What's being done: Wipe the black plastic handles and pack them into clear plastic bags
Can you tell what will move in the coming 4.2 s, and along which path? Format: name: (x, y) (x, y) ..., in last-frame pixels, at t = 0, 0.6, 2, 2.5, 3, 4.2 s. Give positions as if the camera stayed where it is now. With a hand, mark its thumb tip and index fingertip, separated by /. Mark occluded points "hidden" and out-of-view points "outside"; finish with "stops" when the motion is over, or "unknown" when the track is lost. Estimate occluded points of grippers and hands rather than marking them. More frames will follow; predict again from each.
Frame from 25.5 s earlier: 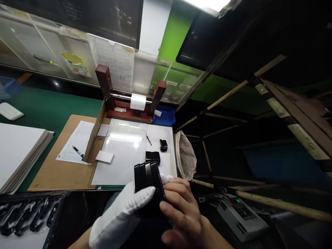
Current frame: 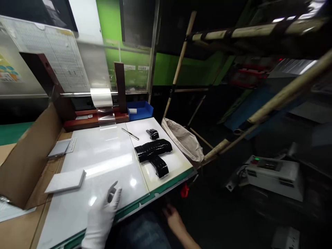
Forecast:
black plastic handle: hidden hidden (56, 242) (99, 215) outside (91, 241)
white wiping sponge: (65, 181) (65, 181) (112, 200) outside (104, 230) (110, 204)
left hand: (122, 188)/(119, 183) (160, 168)/(159, 176) (72, 232)/(65, 222) (99, 216)/(104, 211) (93, 237)/(93, 231) (95, 239)/(94, 228)

